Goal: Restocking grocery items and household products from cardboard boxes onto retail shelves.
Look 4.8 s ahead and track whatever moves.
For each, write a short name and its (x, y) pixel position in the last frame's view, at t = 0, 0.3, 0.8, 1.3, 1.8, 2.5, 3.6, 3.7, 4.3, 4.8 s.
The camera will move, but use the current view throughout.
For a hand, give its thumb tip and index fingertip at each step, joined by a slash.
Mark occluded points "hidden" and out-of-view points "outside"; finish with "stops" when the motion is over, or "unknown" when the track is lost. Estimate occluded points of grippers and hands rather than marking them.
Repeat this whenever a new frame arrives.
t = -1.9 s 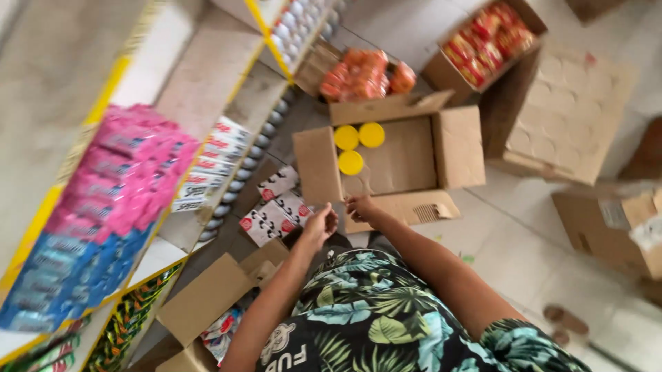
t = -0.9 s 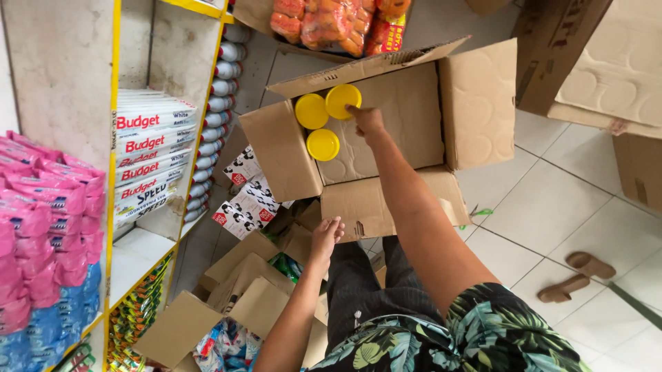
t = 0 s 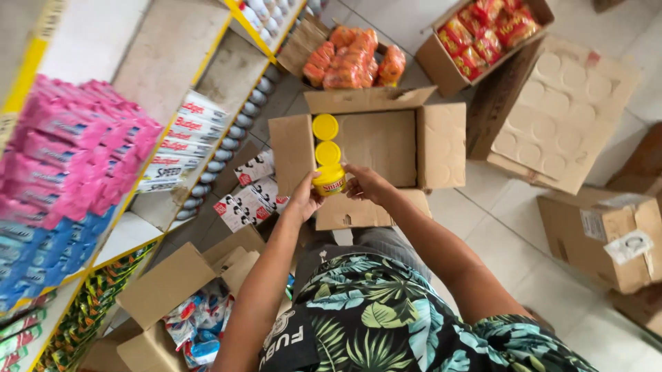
yellow Smart tub: (330, 181) (297, 176) outside hidden hidden hidden hidden hidden hidden hidden
yellow Smart tub: (328, 154) (328, 154) (328, 154) (328, 154) (328, 154) (328, 154) (328, 154) (328, 154) (335, 150) (353, 175)
left hand: (317, 172)/(324, 179) (282, 160)/(293, 164) outside unknown
right hand: (344, 163)/(343, 177) (316, 151)/(317, 165) outside unknown

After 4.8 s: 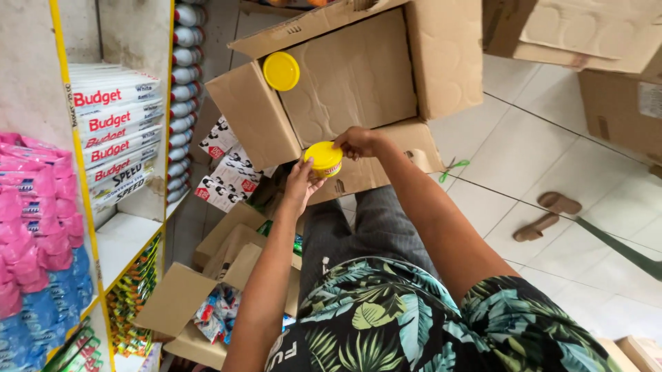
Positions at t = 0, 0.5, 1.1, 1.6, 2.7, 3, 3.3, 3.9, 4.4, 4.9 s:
yellow Smart tub: (324, 159) (302, 156) outside hidden hidden hidden hidden hidden hidden hidden
left hand: (310, 160)/(313, 158) (289, 147)/(293, 144) outside unknown
right hand: (333, 144)/(341, 149) (320, 129)/(322, 145) outside unknown

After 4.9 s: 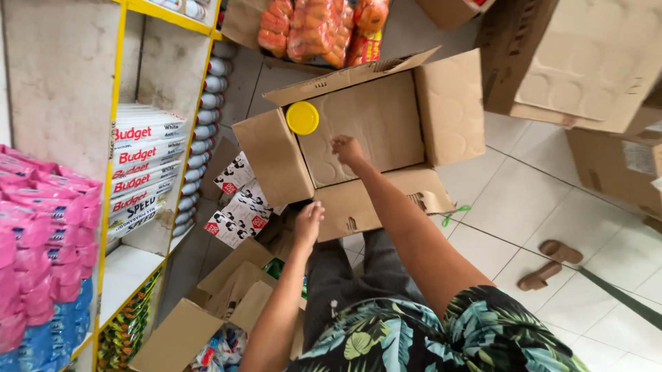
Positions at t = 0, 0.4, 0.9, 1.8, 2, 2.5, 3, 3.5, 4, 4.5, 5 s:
yellow Smart tub: (302, 118) (304, 121) (332, 173) (175, 223) outside hidden hidden hidden hidden hidden hidden
left hand: (319, 205)/(321, 203) (326, 206)/(327, 205) (319, 171)/(319, 170) (173, 209)/(161, 186) (23, 323)/outside unknown
right hand: (333, 145)/(331, 143) (312, 121)/(323, 120) (342, 165)/(345, 170) (209, 183)/(200, 178) outside unknown

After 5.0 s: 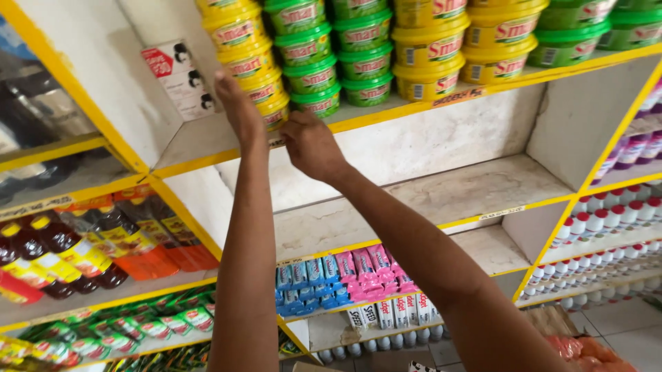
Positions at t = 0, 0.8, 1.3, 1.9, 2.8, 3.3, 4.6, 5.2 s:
left hand: (220, 74)/(227, 67) (351, 244)/(330, 228) outside outside outside outside outside outside
right hand: (287, 137)/(284, 134) outside outside outside outside outside outside outside

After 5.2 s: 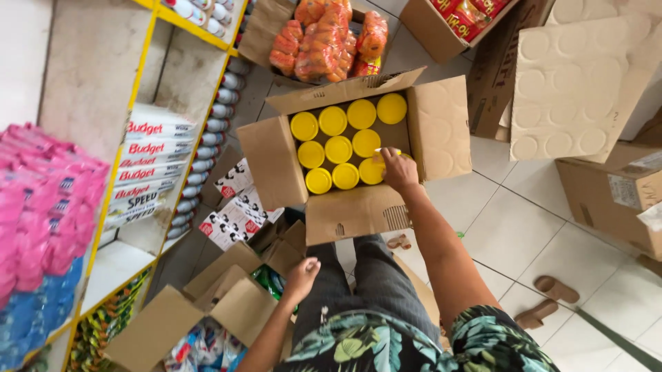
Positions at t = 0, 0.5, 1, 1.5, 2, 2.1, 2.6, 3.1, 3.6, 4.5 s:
yellow Smart tub: (385, 159) (332, 286) (246, 263) hidden hidden hidden hidden hidden hidden hidden
left hand: (318, 264)/(316, 260) (331, 262)/(315, 243) (259, 295)/(208, 253) unknown
right hand: (386, 168)/(384, 154) (332, 304)/(312, 290) (266, 230)/(242, 221) unknown

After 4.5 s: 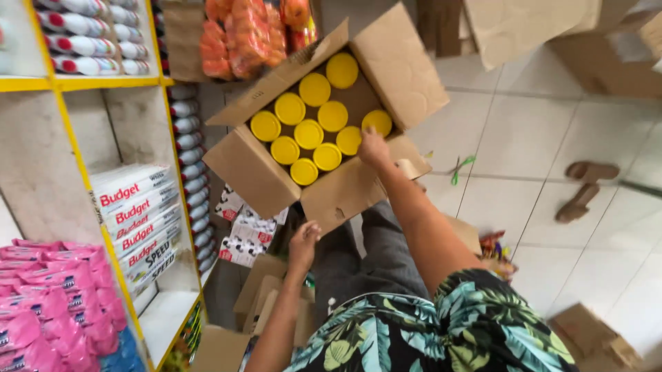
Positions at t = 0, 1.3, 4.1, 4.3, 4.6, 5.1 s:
yellow Smart tub: (376, 124) (335, 192) hidden hidden hidden hidden
left hand: (316, 227)/(317, 222) (318, 193)/(329, 192) unknown
right hand: (362, 143)/(360, 129) (336, 167)/(333, 185) unknown

